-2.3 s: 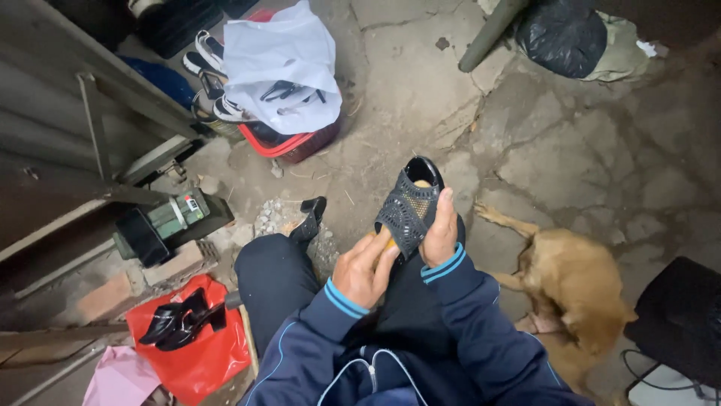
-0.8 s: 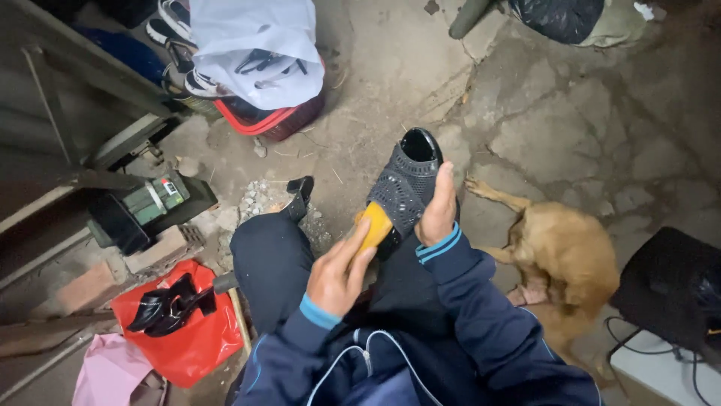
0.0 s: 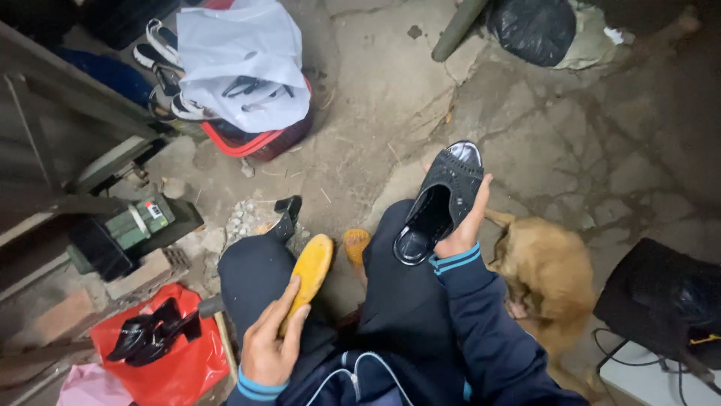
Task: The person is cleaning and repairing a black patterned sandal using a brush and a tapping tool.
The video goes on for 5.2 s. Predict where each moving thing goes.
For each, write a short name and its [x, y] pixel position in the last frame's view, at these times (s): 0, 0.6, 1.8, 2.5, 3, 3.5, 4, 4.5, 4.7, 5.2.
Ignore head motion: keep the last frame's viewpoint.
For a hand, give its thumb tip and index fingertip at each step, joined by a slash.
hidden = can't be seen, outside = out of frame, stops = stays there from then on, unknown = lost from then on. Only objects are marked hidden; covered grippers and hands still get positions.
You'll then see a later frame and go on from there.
yellow oval shoe brush: [309, 274] [386, 238] [327, 239] [410, 232] [390, 227] [382, 215] [379, 211] [373, 217] [385, 223] [366, 207]
black patterned heeled sandal: [442, 201] [407, 209] [435, 252] [443, 285] [435, 278] [446, 210] [449, 208] [445, 216] [445, 217] [426, 217]
left hand: [306, 310]/[300, 279] [385, 250]/[387, 227] [316, 280]/[314, 255] [388, 264]/[392, 242] [368, 257]/[366, 238] [366, 267]/[357, 234] [381, 261]/[378, 242] [366, 254]/[361, 229] [365, 252]/[359, 228] [359, 248]/[353, 223]
right hand: [485, 175]/[439, 159] [450, 193]/[419, 174] [449, 195]/[403, 211] [449, 225]/[440, 219] [459, 209]/[436, 203] [463, 220]/[476, 196] [481, 230]/[491, 215] [484, 234]/[491, 219] [481, 238]/[485, 220] [450, 243]/[463, 227]

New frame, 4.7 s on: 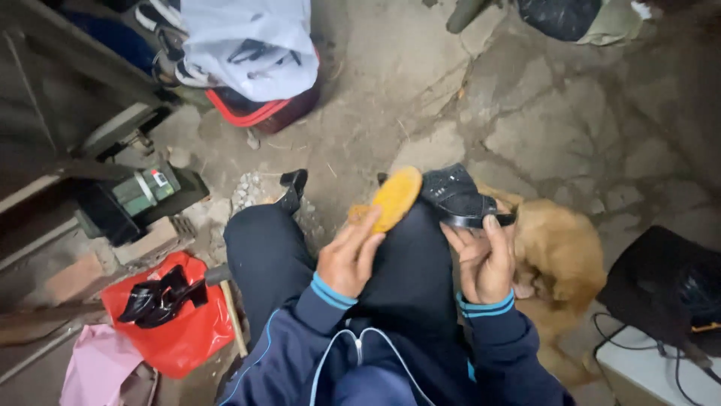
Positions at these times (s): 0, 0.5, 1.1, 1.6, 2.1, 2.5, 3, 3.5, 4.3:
yellow oval shoe brush: [393, 200] [374, 182] [400, 194] [388, 193] [425, 220] [361, 177] [355, 182] [425, 205] [419, 219]
black patterned heeled sandal: [454, 196] [434, 196] [440, 194] [437, 197] [427, 191] [434, 194] [444, 194] [444, 184] [412, 187]
left hand: [371, 228]/[366, 203] [365, 223]/[360, 198] [395, 241]/[399, 220] [387, 238]/[391, 225] [397, 248]/[401, 231] [358, 214]/[355, 192] [354, 217]/[349, 194] [403, 243]/[405, 212] [383, 249]/[387, 227]
right hand: [489, 220]/[495, 201] [457, 223]/[472, 208] [478, 218]/[472, 211] [480, 224]/[472, 212] [491, 225]/[484, 209] [486, 222]/[478, 207] [503, 221]/[493, 205] [471, 223]/[474, 206] [451, 239]/[470, 198]

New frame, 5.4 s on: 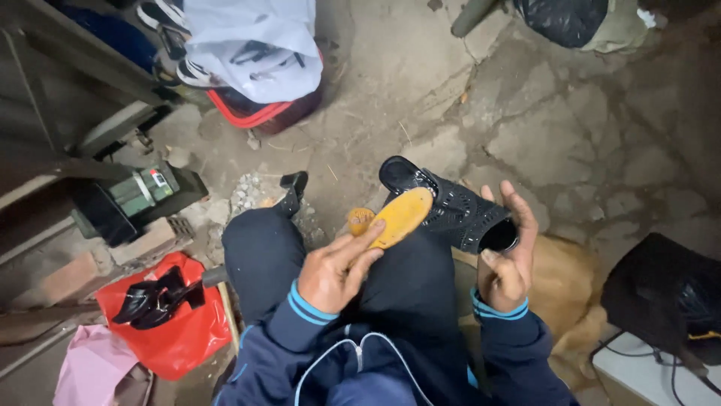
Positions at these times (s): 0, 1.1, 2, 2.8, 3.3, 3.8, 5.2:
yellow oval shoe brush: [398, 219] [397, 259] [396, 265] [397, 272] [396, 265] [402, 249] [347, 216]
black patterned heeled sandal: [453, 209] [464, 242] [449, 252] [443, 247] [430, 246] [447, 244] [431, 217]
left hand: [376, 250]/[381, 224] [365, 284]/[379, 260] [355, 284]/[389, 267] [367, 296]/[386, 268] [391, 279]/[397, 257] [383, 273]/[390, 245] [341, 245]/[335, 220]
right hand: [485, 256]/[516, 199] [515, 216]/[505, 195] [478, 240]/[473, 207] [476, 229]/[469, 214] [481, 228]/[452, 212] [521, 230]/[484, 213] [465, 229]/[478, 196]

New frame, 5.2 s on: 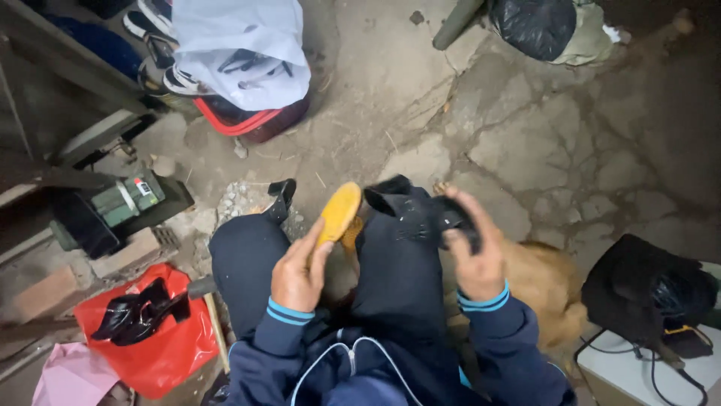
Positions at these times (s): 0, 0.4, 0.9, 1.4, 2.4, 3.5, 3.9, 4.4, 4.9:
yellow oval shoe brush: [337, 215] [408, 237] [419, 257] [337, 205] [243, 289] [341, 239] [354, 270] [277, 221] [211, 270]
black patterned heeled sandal: [419, 214] [396, 213] [398, 222] [438, 240] [351, 346] [343, 159] [335, 175] [324, 219] [261, 270]
left hand: [331, 244]/[325, 219] [376, 265]/[377, 238] [382, 284]/[385, 253] [331, 238]/[322, 214] [280, 315]/[273, 325] [337, 283]/[326, 252] [331, 298]/[326, 266] [295, 266]/[282, 252] [238, 300]/[219, 262]
right hand: [452, 225]/[464, 193] [436, 254]/[447, 225] [443, 256]/[451, 227] [476, 261]/[484, 233] [367, 298]/[328, 315] [358, 160]/[343, 141] [367, 166]/[350, 167] [345, 210]/[334, 219] [305, 237]/[294, 236]

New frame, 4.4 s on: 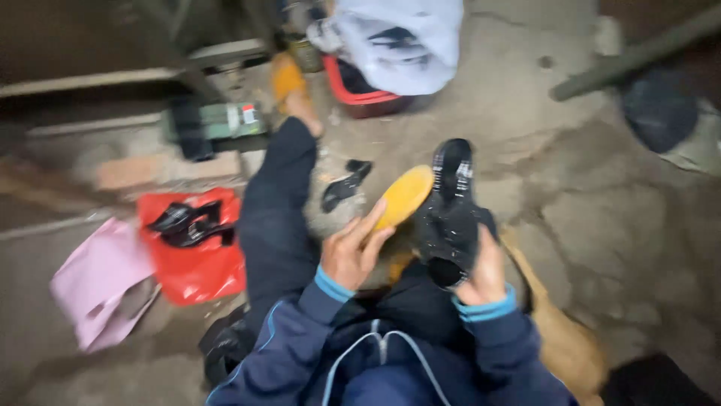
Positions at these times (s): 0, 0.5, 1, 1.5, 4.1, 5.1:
yellow oval shoe brush: [402, 197] [329, 216] [113, 277] [175, 259] [213, 213] [466, 209]
black patterned heeled sandal: [452, 214] [385, 233] [210, 274] [207, 277] [209, 258] [209, 258]
black patterned heeled sandal: [345, 185] [345, 185] [345, 185] [345, 185] [513, 230] [497, 221]
left hand: [401, 245]/[394, 227] [350, 252]/[334, 212] [189, 282]/[192, 293] [196, 273]/[187, 277] [223, 237]/[213, 235] [466, 237]/[461, 209]
right hand: [465, 214]/[451, 218] [406, 222]/[390, 216] [278, 223]/[263, 223] [359, 203]/[361, 206] [549, 220]/[555, 252] [531, 193]/[490, 198]

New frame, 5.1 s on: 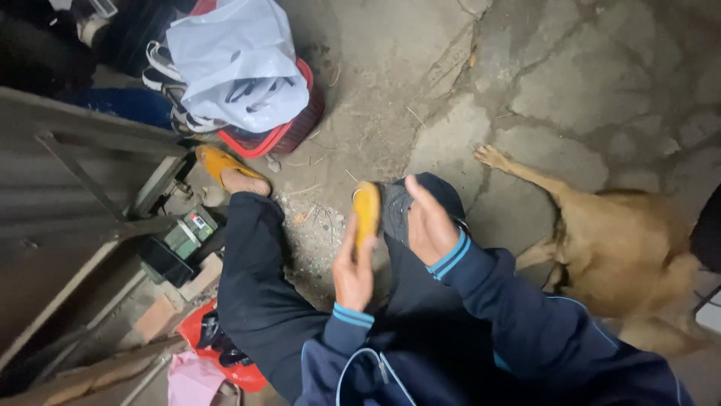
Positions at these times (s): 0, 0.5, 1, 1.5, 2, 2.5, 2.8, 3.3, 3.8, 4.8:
yellow oval shoe brush: [365, 215] [356, 208] [355, 206] [343, 200] [328, 223] [324, 235] [326, 238] [303, 238] [289, 252] [296, 257]
black patterned heeled sandal: [397, 209] [393, 210] [391, 209] [362, 241] [416, 221] [406, 205] [408, 212] [377, 240] [360, 250] [371, 215]
left hand: [378, 242]/[362, 217] [377, 234]/[365, 209] [374, 235]/[363, 217] [369, 249]/[359, 230] [357, 271]/[343, 252] [339, 281]/[328, 268] [338, 276]/[329, 255] [326, 266]/[311, 247] [312, 275]/[289, 250] [316, 287]/[308, 257]
right hand: [401, 168]/[394, 179] [426, 162]/[376, 174] [419, 173]/[375, 183] [460, 184]/[363, 199] [385, 293]/[382, 203] [382, 266]/[375, 221] [392, 274]/[385, 246] [360, 287]/[341, 226] [355, 296]/[335, 239] [364, 270]/[353, 239]

